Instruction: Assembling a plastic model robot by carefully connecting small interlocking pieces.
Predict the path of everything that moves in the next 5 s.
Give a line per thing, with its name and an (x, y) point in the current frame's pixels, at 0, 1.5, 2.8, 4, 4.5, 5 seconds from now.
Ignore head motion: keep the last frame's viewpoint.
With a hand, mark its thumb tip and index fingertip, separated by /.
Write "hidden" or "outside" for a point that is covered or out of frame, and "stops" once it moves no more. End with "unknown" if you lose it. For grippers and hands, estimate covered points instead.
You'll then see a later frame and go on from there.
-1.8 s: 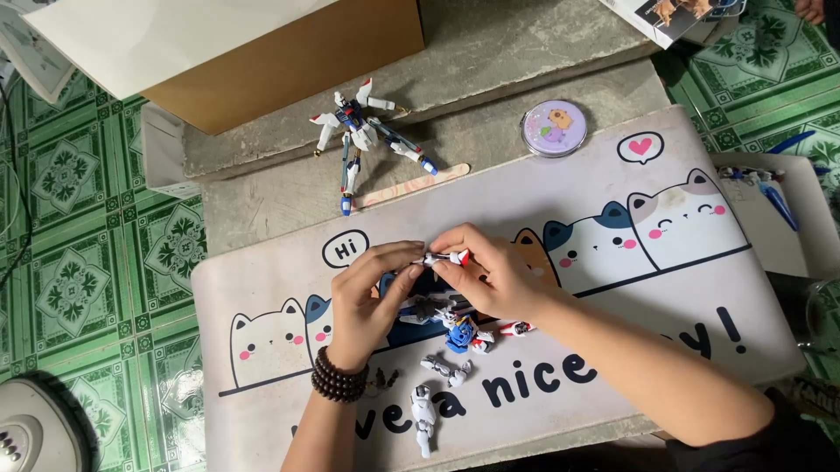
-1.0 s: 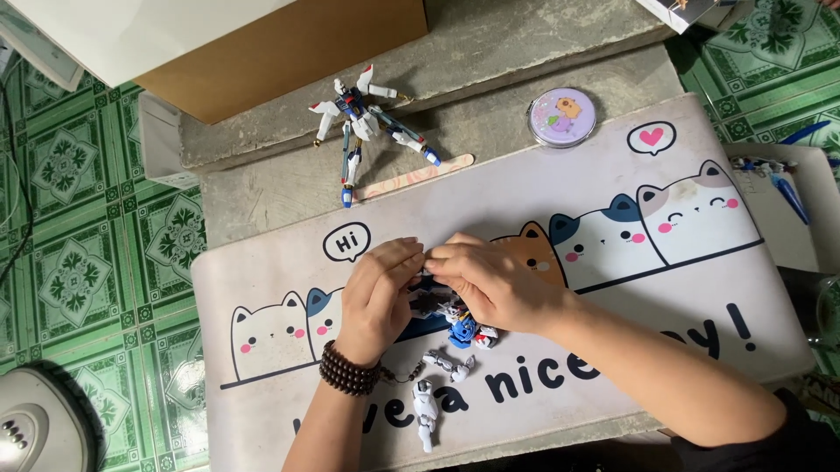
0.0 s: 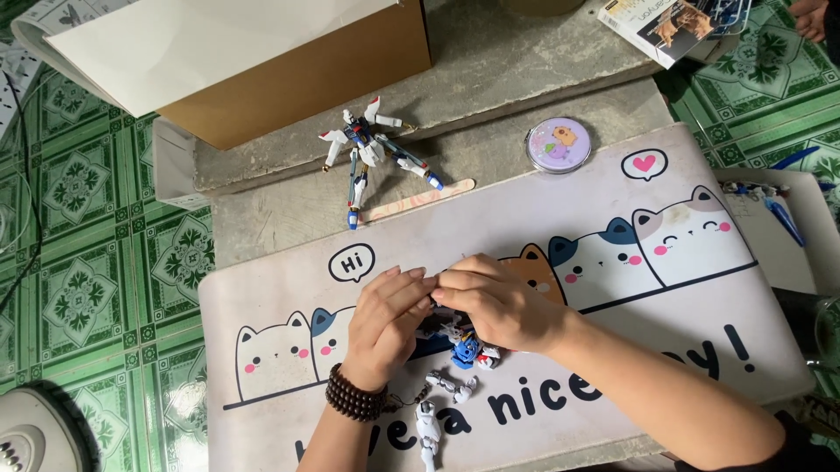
white robot leg with red foot: (432, 299) (443, 273) (430, 250) (449, 275) (448, 260) (444, 272)
left hand: (432, 301)/(433, 300) (419, 274)/(422, 275) (422, 273)/(422, 265) (430, 288)/(429, 287) (424, 282)/(430, 271) (429, 274)/(429, 265)
right hand: (454, 292)/(434, 298) (442, 280)/(439, 272) (446, 275)/(440, 273) (436, 286)/(433, 262) (442, 278)/(438, 248) (448, 273)/(430, 254)

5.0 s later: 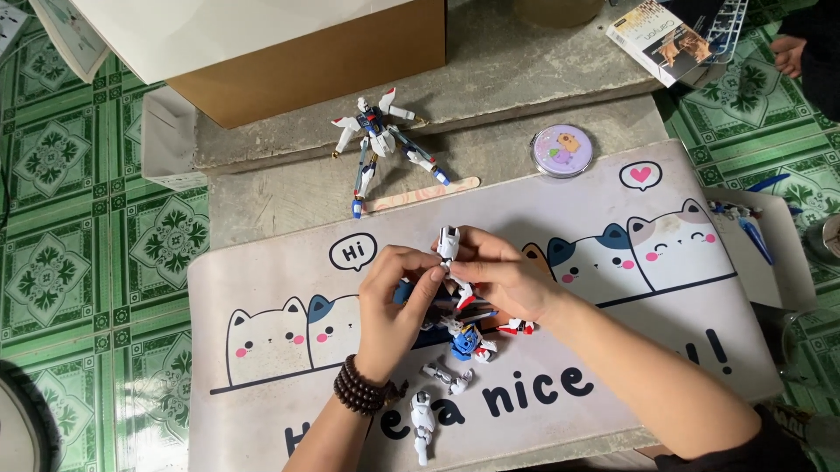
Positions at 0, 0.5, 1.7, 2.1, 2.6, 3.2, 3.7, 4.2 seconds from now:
white robot leg with red foot: (451, 266) (447, 256) (459, 271) (460, 270) (449, 260) (449, 259) (455, 258) (463, 283)
left hand: (439, 266)/(439, 258) (444, 268)/(441, 266) (440, 279)/(441, 276) (442, 285)/(443, 281) (444, 280)/(438, 278) (442, 276)/(439, 273) (443, 286)/(448, 278) (434, 303)/(438, 268)
right hand: (454, 268)/(436, 249) (450, 269)/(427, 249) (454, 284)/(445, 261) (457, 285)/(443, 263) (454, 277)/(431, 254) (454, 273)/(433, 253) (459, 274)/(442, 262) (483, 290)/(446, 294)

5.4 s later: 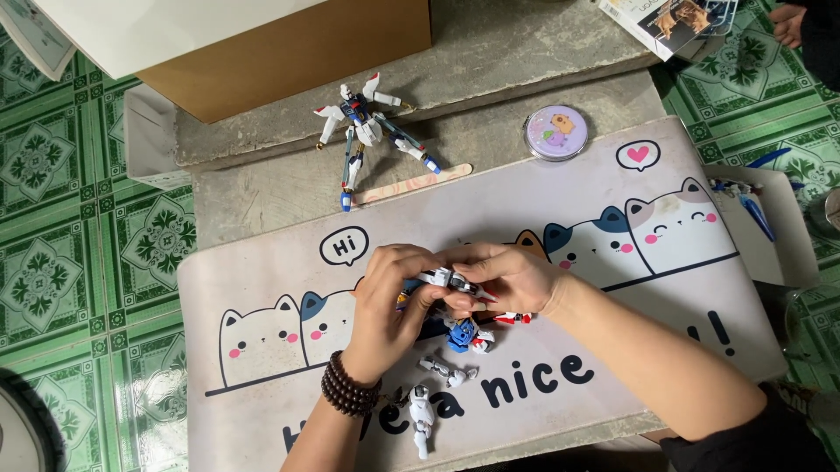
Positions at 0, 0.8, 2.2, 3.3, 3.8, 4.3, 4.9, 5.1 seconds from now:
white robot leg with red foot: (450, 281) (458, 289) (431, 257) (457, 268) (434, 211) (434, 211) (451, 206) (450, 203)
left hand: (445, 285)/(440, 266) (450, 293)/(449, 276) (423, 263)/(422, 249) (433, 269)/(437, 259) unknown
right hand: (460, 268)/(430, 280) (464, 280)/(436, 293) (432, 267)/(429, 251) (442, 279)/(449, 272) (439, 230)/(441, 211) (438, 230)/(440, 223) (452, 216)/(439, 204) (450, 219)/(438, 205)

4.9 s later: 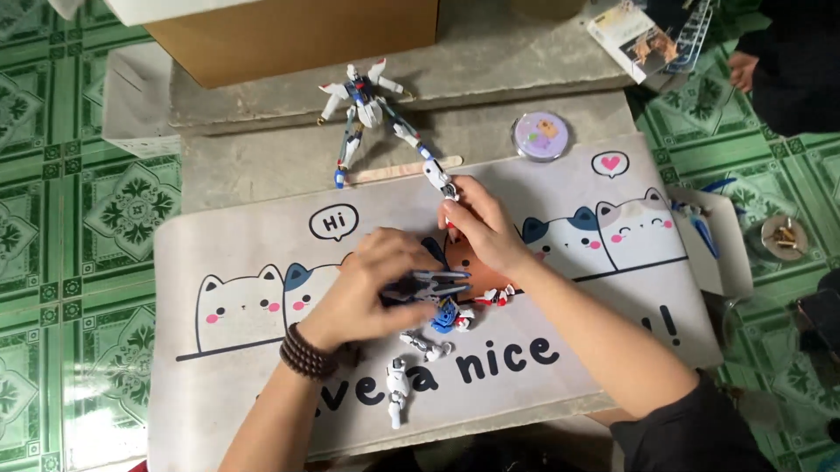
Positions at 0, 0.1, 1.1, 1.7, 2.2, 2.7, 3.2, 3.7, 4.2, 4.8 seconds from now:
white robot leg with red foot: (446, 191) (445, 188) (448, 188) (451, 184) (453, 178) (452, 185) (456, 181) (461, 179) (454, 199) (426, 221)
blue and white robot torso: (449, 316) (449, 316) (433, 282) (430, 279) (368, 230) stops
blue and white pronged robot shield: (427, 285) (426, 281) (419, 254) (431, 258) stops
left hand: (438, 315)/(436, 270) (466, 346)/(458, 296) (426, 275)/(421, 276) (429, 293)/(424, 250) (390, 244)/(365, 213) (358, 288)/(351, 262) (485, 296)/(489, 287) (531, 291)/(521, 291) (410, 227)/(421, 237) (422, 234)/(426, 241)
right hand: (446, 201)/(434, 189) (445, 203)/(434, 190) (444, 205)/(438, 186) (449, 199)/(441, 182) (451, 196)/(442, 186) (452, 201)/(443, 194) (453, 197)/(446, 192) (457, 196)/(450, 189) (449, 217)/(445, 207) (443, 236)/(435, 204)

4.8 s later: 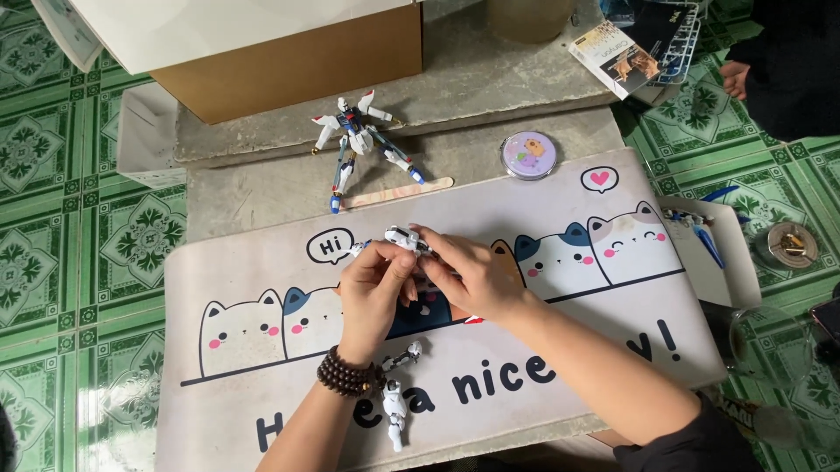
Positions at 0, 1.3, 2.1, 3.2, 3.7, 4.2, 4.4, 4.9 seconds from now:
white robot leg with red foot: (409, 243) (415, 253) (420, 252) (424, 246) (418, 255) (412, 258) (411, 258) (416, 263)
left hand: (407, 254)/(412, 261) (419, 262)/(417, 271) (408, 251)/(417, 226) (407, 250)/(406, 222) (421, 260)/(420, 238) (419, 264)/(419, 246) (408, 263)/(413, 243) (415, 267)/(419, 247)
right hand: (424, 257)/(415, 226) (433, 261)/(419, 236) (421, 261)/(416, 250) (419, 254)/(417, 239) (429, 253)/(423, 253) (423, 267)/(409, 258) (426, 262)/(420, 264) (436, 257)/(436, 262)

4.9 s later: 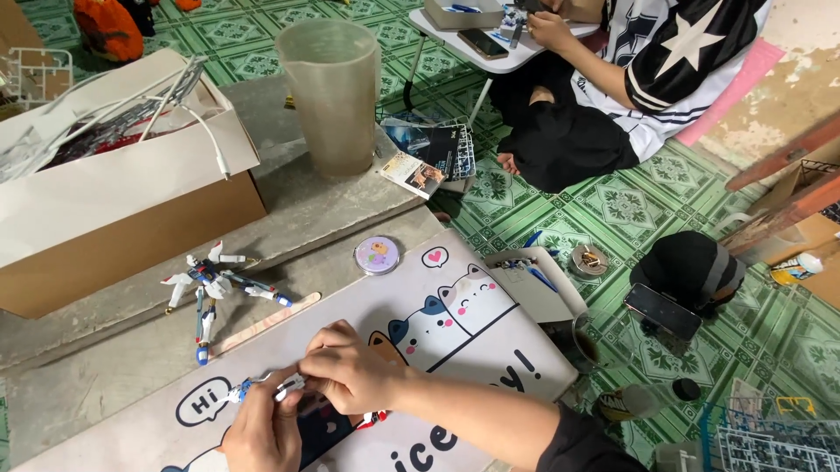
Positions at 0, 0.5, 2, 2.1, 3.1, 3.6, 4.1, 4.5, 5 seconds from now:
white robot leg with red foot: (291, 385) (295, 380) (266, 382) (266, 384) (261, 389) (277, 393) (307, 321) (304, 332) (282, 369)
left hand: (290, 389)/(291, 369) (256, 393)/(273, 376) (237, 384)/(240, 365) (235, 384)/(240, 366) (252, 386)/(234, 365) (257, 383)/(251, 361) (323, 449)/(329, 424) (315, 401)/(318, 395) (255, 381)/(269, 383)
right hand: (308, 372)/(311, 377) (299, 381)/(297, 356) (298, 409)/(282, 395) (295, 408)/(281, 396) (299, 414)/(291, 390) (297, 417)/(274, 372) (315, 336)/(306, 301) (308, 353)/(302, 316) (291, 402)/(282, 344)

